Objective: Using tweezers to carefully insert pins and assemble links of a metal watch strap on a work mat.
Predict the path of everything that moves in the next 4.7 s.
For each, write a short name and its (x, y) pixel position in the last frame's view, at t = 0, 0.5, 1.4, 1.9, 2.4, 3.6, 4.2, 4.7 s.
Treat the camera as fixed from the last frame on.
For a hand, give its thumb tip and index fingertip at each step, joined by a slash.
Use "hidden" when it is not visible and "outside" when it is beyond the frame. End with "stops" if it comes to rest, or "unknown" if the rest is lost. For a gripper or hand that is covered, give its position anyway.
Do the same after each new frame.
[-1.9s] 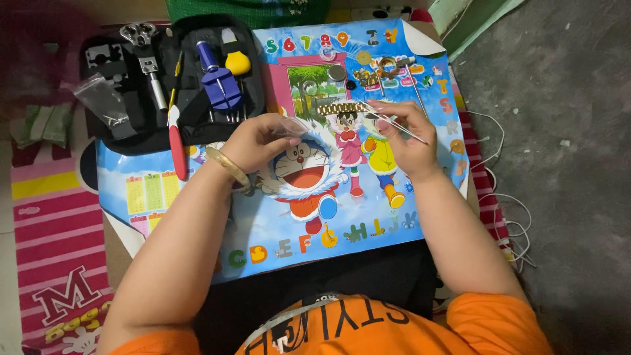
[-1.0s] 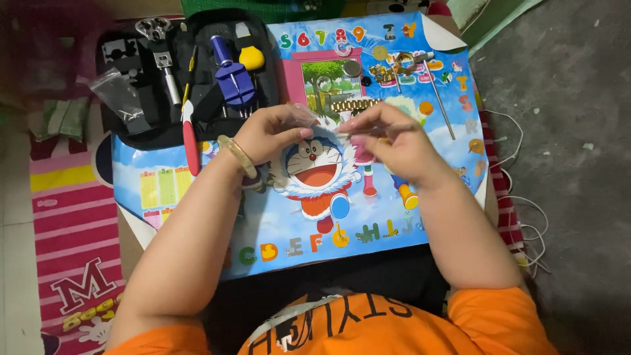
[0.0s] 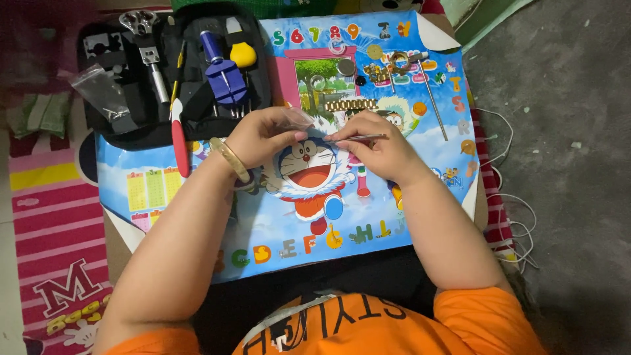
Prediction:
metal tweezers: (355, 138) (436, 95) (416, 101) (398, 117) (365, 148) (358, 150) (355, 151) (370, 140)
right hand: (338, 145)/(336, 140) (413, 95)/(416, 94) (402, 102)/(400, 100) (369, 122)/(370, 120) (348, 157)/(346, 152) (343, 157)/(342, 155) (343, 159)/(342, 157) (350, 145)/(348, 149)

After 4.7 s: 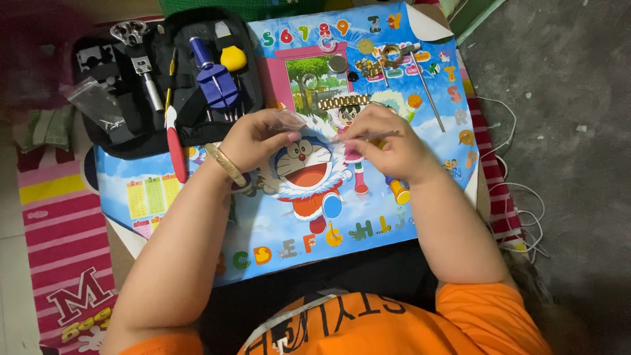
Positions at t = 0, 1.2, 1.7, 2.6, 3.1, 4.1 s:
metal tweezers: (366, 137) (392, 101) (386, 105) (409, 99) (382, 129) (376, 124)
right hand: (345, 143)/(344, 147) (376, 103)/(379, 103) (373, 105)/(375, 105) (399, 104)/(397, 97) (362, 140)/(362, 136) (354, 131)/(354, 131)

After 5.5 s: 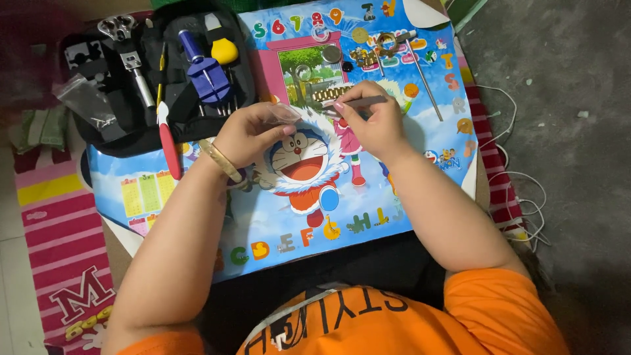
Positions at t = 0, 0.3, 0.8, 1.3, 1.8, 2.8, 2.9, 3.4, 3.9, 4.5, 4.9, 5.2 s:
metal tweezers: (355, 104) (353, 103) (386, 96) (384, 95) (382, 96) (359, 108) (356, 110) (346, 113) (345, 114) (366, 100) (405, 79) (394, 84)
right hand: (340, 103)/(340, 104) (337, 105)/(338, 105) (370, 97)/(371, 99) (370, 97)/(371, 99) (369, 100)/(368, 100) (345, 104)/(346, 107) (339, 107)/(342, 109) (335, 110)/(335, 113) (332, 111)/(334, 115) (346, 99)/(347, 99) (386, 78)/(397, 74) (376, 81)/(384, 79)

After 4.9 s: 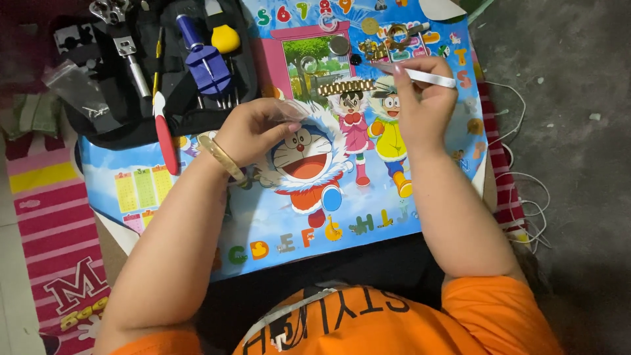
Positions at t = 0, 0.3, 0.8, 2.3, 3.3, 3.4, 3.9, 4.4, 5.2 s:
metal tweezers: (414, 74) (402, 79) (339, 118) (360, 103) (377, 97) (378, 95) (380, 106) (354, 123) (353, 124)
small clear plastic bag: (291, 111) (293, 116) (275, 102) (282, 106) (295, 114) (293, 126) (292, 135) (296, 131) (304, 123)
left hand: (293, 131)/(297, 122) (294, 132)/(299, 125) (276, 104)/(284, 102) (292, 116)/(295, 110) (296, 137)/(286, 118) (295, 142)/(291, 124) (292, 150)/(288, 126) (297, 156)/(300, 116) (283, 132)/(284, 116)
right hand: (394, 72)/(406, 68) (384, 76)/(392, 73) (328, 121)/(327, 115) (345, 100)/(341, 98) (358, 99)/(356, 95) (362, 94)/(360, 90) (355, 106)/(355, 103) (331, 133)/(328, 124) (338, 133)/(336, 127)

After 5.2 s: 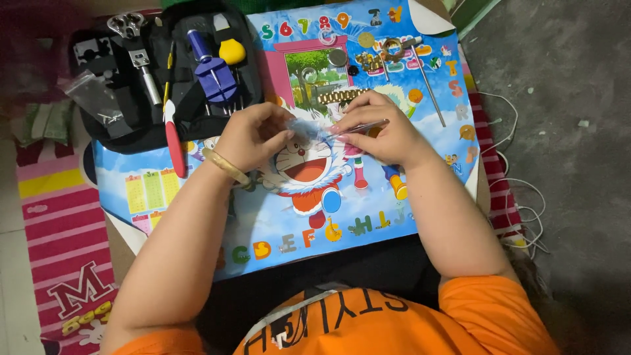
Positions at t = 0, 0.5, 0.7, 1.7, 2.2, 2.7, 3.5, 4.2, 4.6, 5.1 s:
metal tweezers: (355, 129) (358, 131) (358, 131) (356, 131) (361, 127) (358, 123) (382, 98) (368, 125) (370, 126) (394, 110)
left hand: (287, 137)/(288, 122) (284, 140)/(289, 121) (291, 144)/(292, 126) (296, 139)/(291, 136) stops
right hand: (340, 138)/(338, 132) (344, 140)/(340, 136) (340, 142)/(336, 135) (341, 140)/(339, 135) (340, 136)/(339, 129) (343, 130)/(342, 128) (362, 99)/(362, 101) (352, 133)/(350, 130) (355, 133)/(354, 130) (376, 118)/(376, 115)

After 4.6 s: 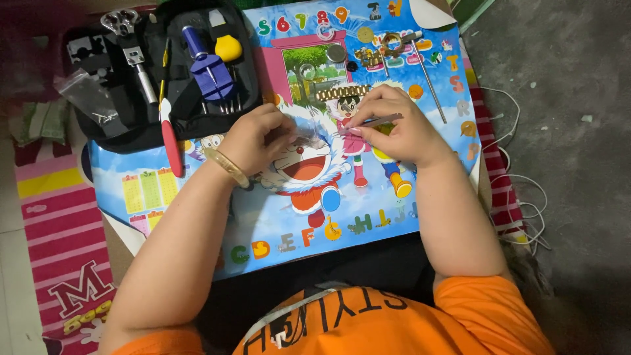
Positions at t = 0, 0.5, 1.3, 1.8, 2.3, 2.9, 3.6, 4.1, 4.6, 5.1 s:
metal tweezers: (370, 123) (394, 107) (399, 101) (392, 105) (379, 101) (386, 103) (354, 126) (355, 126) (368, 119) (380, 109)
right hand: (354, 131)/(353, 128) (376, 116)/(376, 112) (384, 106)/(383, 103) (381, 108)/(380, 108) (368, 104)/(367, 104) (371, 105)/(369, 104) (335, 138)/(332, 130) (338, 136)/(335, 132) (351, 127)/(349, 123) (364, 114)/(361, 112)

